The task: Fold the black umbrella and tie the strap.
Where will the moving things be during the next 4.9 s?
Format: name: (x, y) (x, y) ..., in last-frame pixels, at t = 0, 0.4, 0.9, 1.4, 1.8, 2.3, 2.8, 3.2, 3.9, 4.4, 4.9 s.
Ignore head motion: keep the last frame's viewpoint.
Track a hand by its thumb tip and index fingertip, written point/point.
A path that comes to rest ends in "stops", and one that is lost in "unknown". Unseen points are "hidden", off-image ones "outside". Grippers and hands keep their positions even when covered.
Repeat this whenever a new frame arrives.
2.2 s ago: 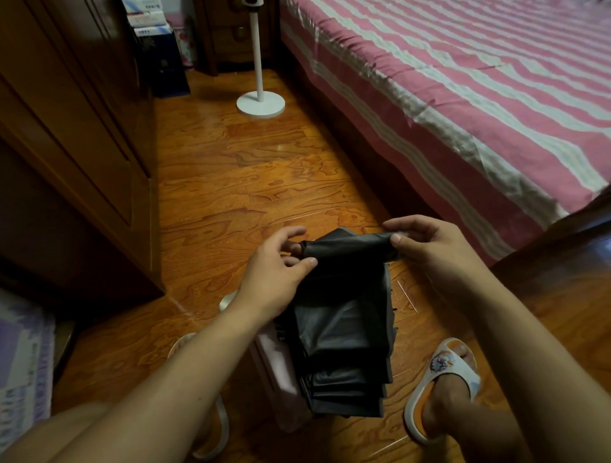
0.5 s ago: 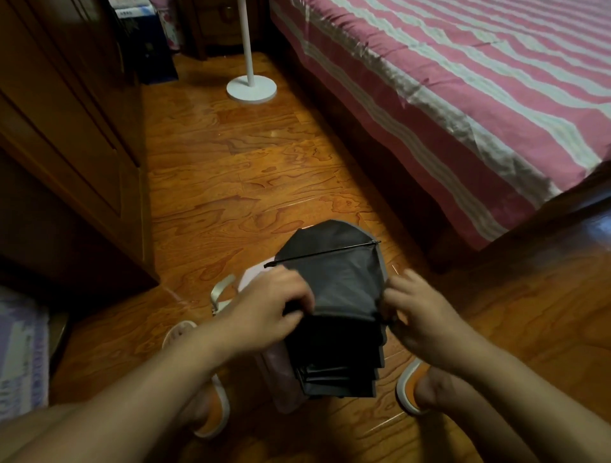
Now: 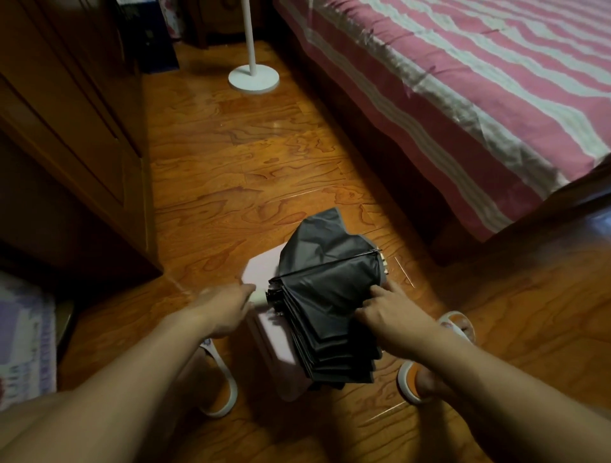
black folding umbrella: (329, 294) (334, 316) (331, 290) (281, 168) (303, 258) (333, 240) (358, 315) (348, 298) (358, 302) (354, 303) (354, 304)
left hand: (253, 305)/(256, 291) (248, 307)/(256, 291) (245, 261)/(251, 249) (178, 173)/(190, 144) (231, 275)/(231, 252) (241, 269)/(238, 245) (270, 340)/(274, 320) (274, 315)/(268, 297) (328, 318)/(324, 277) (325, 286)/(328, 240) (307, 247)/(316, 240)
right hand: (362, 326)/(357, 323) (340, 240)/(356, 234) (383, 208)/(379, 198) (349, 185)/(383, 133) (351, 273)/(350, 271) (417, 250)/(401, 253) (416, 277)/(405, 275) (388, 294)/(389, 263) (413, 252)/(406, 239) (408, 238)/(398, 231) (418, 228)/(403, 223)

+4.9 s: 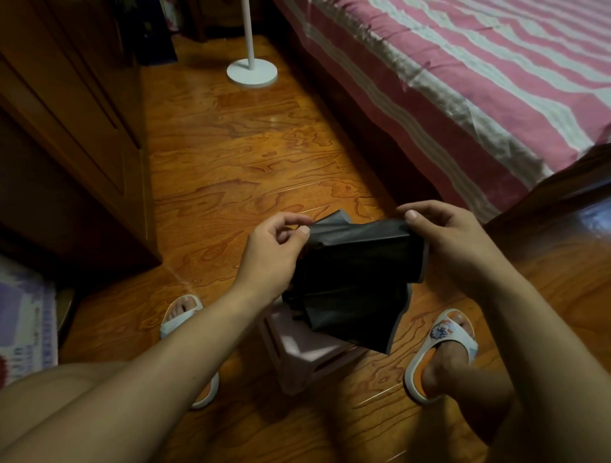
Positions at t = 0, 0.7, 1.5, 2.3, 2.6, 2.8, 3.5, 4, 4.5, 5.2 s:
left hand: (305, 228)/(314, 221) (327, 248)/(316, 204) (330, 359)/(331, 353) (284, 259)/(288, 245) (306, 239)/(308, 214) (317, 238)/(312, 199) (327, 233)/(318, 207) (323, 233)/(322, 229) (334, 232)/(329, 196) (327, 232)/(318, 233)
right hand: (409, 210)/(396, 206) (414, 211)/(406, 200) (417, 356)/(412, 352) (362, 207)/(364, 185) (400, 223)/(391, 209) (409, 205)/(401, 194) (397, 195)/(390, 181) (398, 224)/(390, 201) (416, 209)/(413, 203) (414, 207)/(406, 193)

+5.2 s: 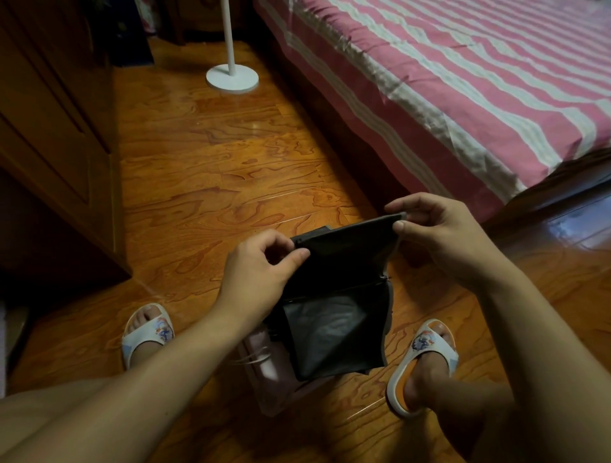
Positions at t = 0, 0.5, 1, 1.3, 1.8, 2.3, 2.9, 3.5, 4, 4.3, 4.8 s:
black folding umbrella: (329, 298) (329, 298) (330, 298) (330, 298) (329, 298) (320, 308) (315, 305) (310, 306) stops
left hand: (305, 250)/(296, 252) (303, 249)/(294, 224) (304, 242)/(304, 229) (302, 249)/(305, 233) (316, 321)/(316, 321) (308, 390)/(314, 382) (247, 317)/(243, 300) (269, 288)/(271, 259) (290, 283)/(272, 235) (272, 259)/(278, 246) (266, 264)/(269, 258)
right hand: (395, 224)/(387, 209) (389, 221)/(381, 206) (391, 223)/(384, 207) (393, 223)/(386, 207) (405, 318)/(408, 312) (337, 242)/(343, 226) (363, 278)/(345, 251) (377, 305)/(363, 274) (371, 266)/(361, 243) (374, 244)/(362, 226) (358, 229)/(349, 213)

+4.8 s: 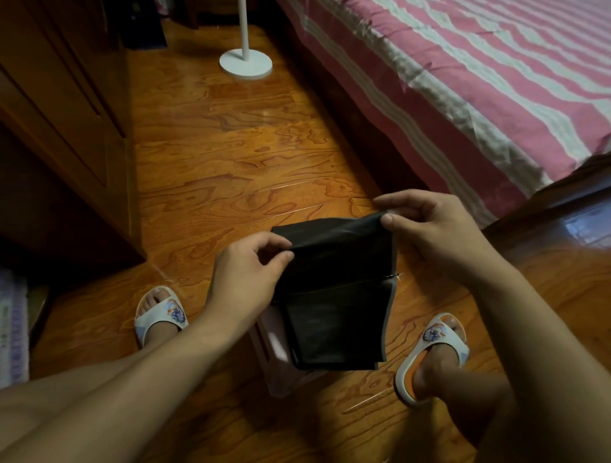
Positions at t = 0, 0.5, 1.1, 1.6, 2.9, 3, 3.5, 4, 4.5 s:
black folding umbrella: (331, 289) (330, 287) (324, 290) (321, 293) (331, 296) (330, 297) (328, 296) (329, 301) (324, 301)
left hand: (288, 250)/(292, 244) (306, 306)/(309, 301) (312, 370)/(323, 355) (267, 269)/(261, 251) (304, 254)/(308, 220) (304, 252)/(308, 228) (291, 234)/(299, 226) (304, 268)/(312, 268) (262, 299)/(259, 281)
right hand: (384, 217)/(375, 200) (394, 305)/(388, 300) (347, 237)/(355, 221) (363, 246)/(353, 214) (403, 210)/(389, 203) (404, 217)/(393, 214) (408, 207)/(403, 207) (387, 261)/(376, 249) (363, 364)/(360, 360)

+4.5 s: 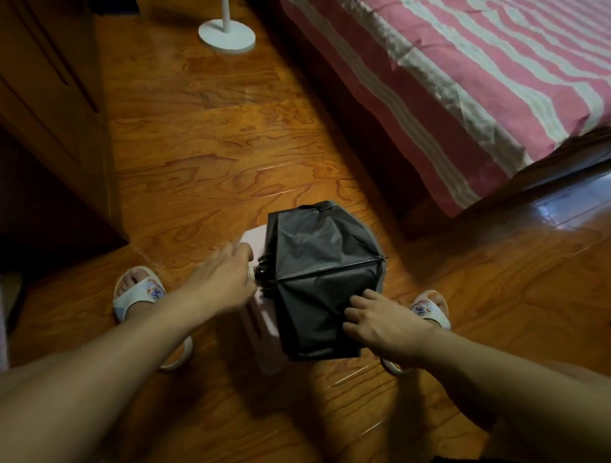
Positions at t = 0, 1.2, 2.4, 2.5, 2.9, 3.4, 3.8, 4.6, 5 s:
black folding umbrella: (317, 278) (308, 233) (311, 257) (308, 262) (306, 265) (314, 268) (324, 290) (330, 298) (330, 295)
left hand: (255, 277)/(252, 259) (224, 260)/(244, 243) (244, 270)/(247, 251) (243, 275)/(246, 254) (247, 294)/(243, 278) (265, 308)/(260, 279) (254, 323)/(265, 300) (314, 297)/(309, 284) (311, 273)/(307, 275)
right hand: (355, 336)/(352, 333) (345, 278)/(347, 234) (377, 354)/(379, 351) (379, 368)/(381, 369) (387, 358)/(381, 365) (407, 282)/(394, 293) (384, 236)/(382, 244) (364, 300)/(370, 286) (355, 298)/(362, 293)

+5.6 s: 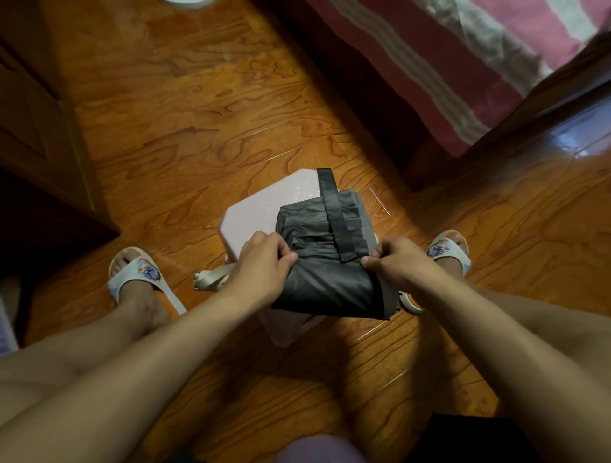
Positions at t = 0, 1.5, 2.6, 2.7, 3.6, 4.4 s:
black folding umbrella: (323, 262) (321, 260) (317, 259) (317, 259) (319, 259) (301, 243)
left hand: (294, 251)/(288, 255) (309, 234)/(305, 234) (283, 230)/(283, 239) (290, 233)/(286, 239) (296, 220)/(299, 222) (220, 271)/(223, 258)
right hand: (359, 257)/(367, 260) (346, 226)/(354, 234) (347, 229)/(356, 233) (345, 231)/(354, 234) (349, 223)/(355, 228) (324, 202)/(330, 206)

